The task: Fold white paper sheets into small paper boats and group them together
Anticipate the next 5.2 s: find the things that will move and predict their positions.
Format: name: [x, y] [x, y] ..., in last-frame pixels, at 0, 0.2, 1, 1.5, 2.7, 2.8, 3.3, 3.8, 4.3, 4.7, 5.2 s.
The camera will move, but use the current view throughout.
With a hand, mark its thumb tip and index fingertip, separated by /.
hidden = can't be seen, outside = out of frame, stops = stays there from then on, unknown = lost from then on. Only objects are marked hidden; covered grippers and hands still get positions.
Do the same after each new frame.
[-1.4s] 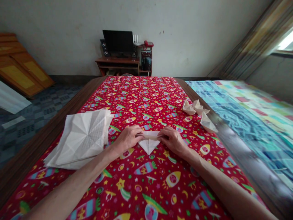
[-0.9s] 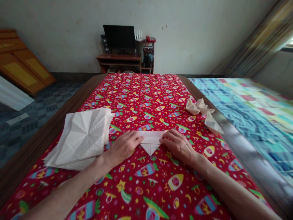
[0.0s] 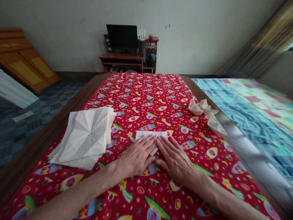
left hand: [155, 158]/[160, 143] [149, 156]/[156, 143] [146, 140]/[146, 130] [145, 140]/[146, 136] [144, 143]/[145, 144] [144, 142]/[144, 143] [141, 134]/[139, 140] [140, 135]/[139, 136] [158, 153]/[162, 141] [159, 154]/[162, 143] [147, 152]/[154, 141]
right hand: [157, 161]/[155, 142] [162, 159]/[158, 142] [161, 141]/[161, 129] [161, 141]/[160, 125] [165, 147]/[161, 145] [165, 145]/[162, 145] [165, 138]/[168, 142] [164, 138]/[168, 142] [164, 138]/[168, 142] [162, 148]/[154, 137] [163, 158]/[160, 140]

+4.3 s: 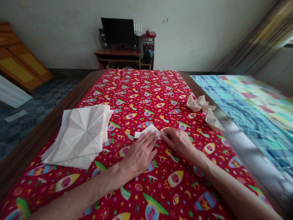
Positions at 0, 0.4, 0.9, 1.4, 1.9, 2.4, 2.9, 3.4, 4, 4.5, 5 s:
small folded white paper: [151, 131] [149, 131] [152, 133] [150, 132] [148, 131] [143, 125] [147, 125] [149, 138] stops
left hand: [156, 150]/[160, 138] [157, 151]/[160, 140] [145, 149]/[152, 138] [134, 145]/[137, 135] [131, 142]/[136, 131] [143, 133]/[142, 125] [146, 132]/[150, 124] [141, 135]/[149, 129] [143, 136]/[152, 129] [145, 138]/[148, 136] [146, 142]/[148, 140]
right hand: [162, 135]/[167, 139] [160, 145]/[152, 134] [161, 154]/[158, 137] [159, 141]/[157, 139] [155, 139]/[150, 135] [151, 131]/[150, 131] [153, 129]/[151, 123] [156, 134]/[153, 133] [156, 135]/[151, 132] [156, 141]/[151, 137] [155, 140]/[154, 143]

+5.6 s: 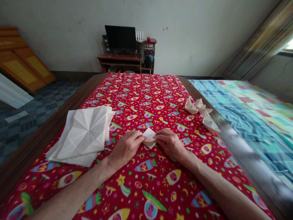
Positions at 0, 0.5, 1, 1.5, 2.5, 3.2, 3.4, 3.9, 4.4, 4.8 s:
left hand: [144, 141]/[146, 139] [148, 145]/[149, 142] [147, 145]/[149, 145] [143, 141]/[144, 142] [141, 136]/[139, 139] [143, 138]/[145, 135] [143, 136]/[141, 139] [144, 136]/[144, 133] [143, 144]/[150, 138] [143, 144]/[151, 139]
right hand: [155, 139]/[153, 140] [155, 143]/[152, 140] [152, 146]/[150, 146] [154, 141]/[152, 142] [153, 135]/[157, 138] [153, 134]/[156, 138] [153, 134]/[155, 138] [152, 135]/[156, 138] [153, 135]/[156, 137] [161, 134]/[159, 135]

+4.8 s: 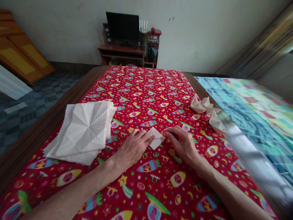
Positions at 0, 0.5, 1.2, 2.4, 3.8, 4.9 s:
small folded white paper: [156, 139] [154, 139] [153, 138] [155, 133] [156, 137] [153, 133]
left hand: [147, 143]/[155, 138] [146, 143]/[154, 138] [134, 139]/[142, 137] [145, 136]/[150, 133] [150, 142]/[152, 140] [147, 135]/[145, 138]
right hand: [166, 134]/[164, 134] [168, 144]/[162, 141] [169, 144]/[163, 141] [160, 131]/[156, 126] [164, 147]/[158, 141] [159, 133]/[161, 135]

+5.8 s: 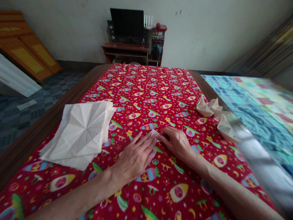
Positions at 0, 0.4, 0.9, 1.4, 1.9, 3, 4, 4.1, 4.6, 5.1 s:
left hand: [154, 153]/[160, 141] [153, 153]/[159, 141] [144, 153]/[150, 142] [146, 141]/[151, 131] [150, 139]/[153, 128] [152, 139]/[160, 127] [150, 137]/[153, 127] [150, 137]/[153, 130] [151, 137]/[155, 134] [148, 138]/[156, 131]
right hand: [159, 136]/[162, 139] [161, 148]/[152, 141] [170, 152]/[159, 141] [157, 142]/[158, 138] [157, 139]/[157, 137] [156, 140]/[156, 142] [159, 138]/[160, 140] [158, 137]/[159, 139] [159, 137]/[159, 140] [159, 137]/[157, 138]

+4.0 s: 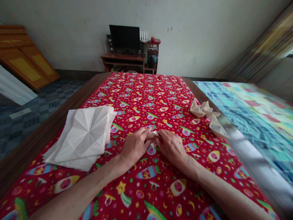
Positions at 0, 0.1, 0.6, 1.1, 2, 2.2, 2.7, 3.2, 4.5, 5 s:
left hand: [150, 138]/[152, 128] [150, 138]/[152, 131] [150, 137]/[154, 134] [148, 139]/[154, 132] [152, 147]/[153, 137] [154, 149]/[153, 138] [150, 150]/[151, 138] [150, 146]/[151, 142] [153, 141]/[145, 142] [149, 141]/[142, 142]
right hand: [158, 138]/[159, 139] [157, 137]/[158, 139] [157, 137]/[158, 140] [158, 137]/[156, 138] [159, 146]/[154, 138] [159, 146]/[154, 138] [160, 147]/[156, 140] [162, 145]/[158, 143] [157, 142]/[162, 145] [160, 140]/[162, 144]

